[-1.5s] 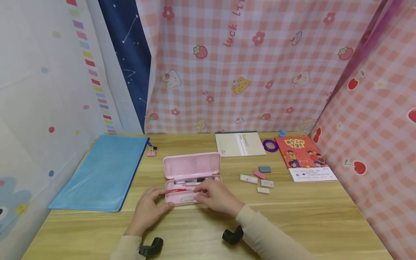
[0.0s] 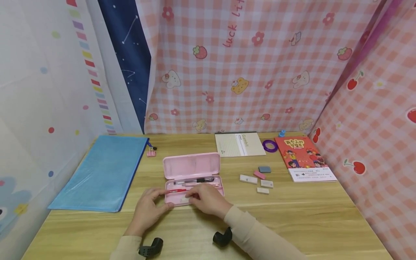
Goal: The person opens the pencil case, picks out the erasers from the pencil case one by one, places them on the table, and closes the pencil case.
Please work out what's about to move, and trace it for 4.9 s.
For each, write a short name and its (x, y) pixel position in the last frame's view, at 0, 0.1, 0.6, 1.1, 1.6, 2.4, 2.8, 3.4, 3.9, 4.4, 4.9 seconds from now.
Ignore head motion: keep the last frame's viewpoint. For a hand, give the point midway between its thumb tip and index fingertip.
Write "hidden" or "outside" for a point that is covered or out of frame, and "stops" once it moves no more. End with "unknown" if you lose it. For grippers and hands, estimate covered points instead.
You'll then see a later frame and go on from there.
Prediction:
small white eraser: (187, 199) (187, 199) (202, 196) (254, 200) (269, 199) stops
left hand: (173, 194) (173, 194) (173, 194) (173, 194) (173, 194) (173, 194) (173, 194) (173, 194) (167, 186) (178, 174) (188, 178)
right hand: (188, 195) (188, 194) (203, 189) (253, 194) (267, 193) (265, 189) (236, 170) (211, 155) (212, 164) (209, 176) (206, 183)

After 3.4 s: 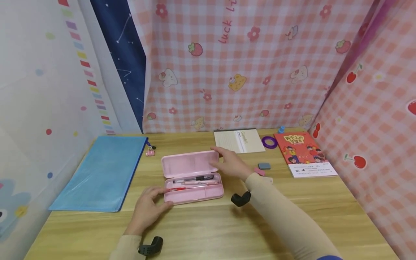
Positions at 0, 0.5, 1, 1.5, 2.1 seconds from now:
left hand: (172, 192) (166, 185) (176, 173) (187, 176) (185, 179)
right hand: (209, 153) (211, 162) (208, 174) (205, 182) (206, 182)

